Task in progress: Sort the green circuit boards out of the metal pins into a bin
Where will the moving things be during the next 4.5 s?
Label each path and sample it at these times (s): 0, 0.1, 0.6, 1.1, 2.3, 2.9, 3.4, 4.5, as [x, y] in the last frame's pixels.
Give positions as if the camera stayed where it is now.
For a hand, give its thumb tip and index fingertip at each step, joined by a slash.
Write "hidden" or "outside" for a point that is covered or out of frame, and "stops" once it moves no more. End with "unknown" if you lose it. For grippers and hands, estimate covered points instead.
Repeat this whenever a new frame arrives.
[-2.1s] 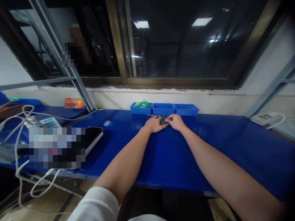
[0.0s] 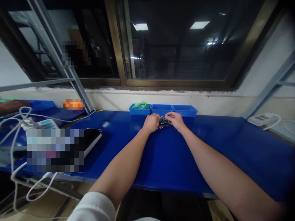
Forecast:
left hand: [161, 117]/[160, 121] [162, 117]/[161, 120] [162, 119]/[158, 115] [166, 127]/[160, 118] [166, 124]/[160, 115] [161, 118]/[162, 119] [160, 118]/[161, 118] [160, 119]/[155, 113]
right hand: [165, 116]/[165, 117] [167, 116]/[166, 117] [175, 116]/[178, 108] [165, 123]/[164, 121] [168, 117]/[166, 118] [165, 117]/[165, 120] [166, 117]/[166, 117] unknown

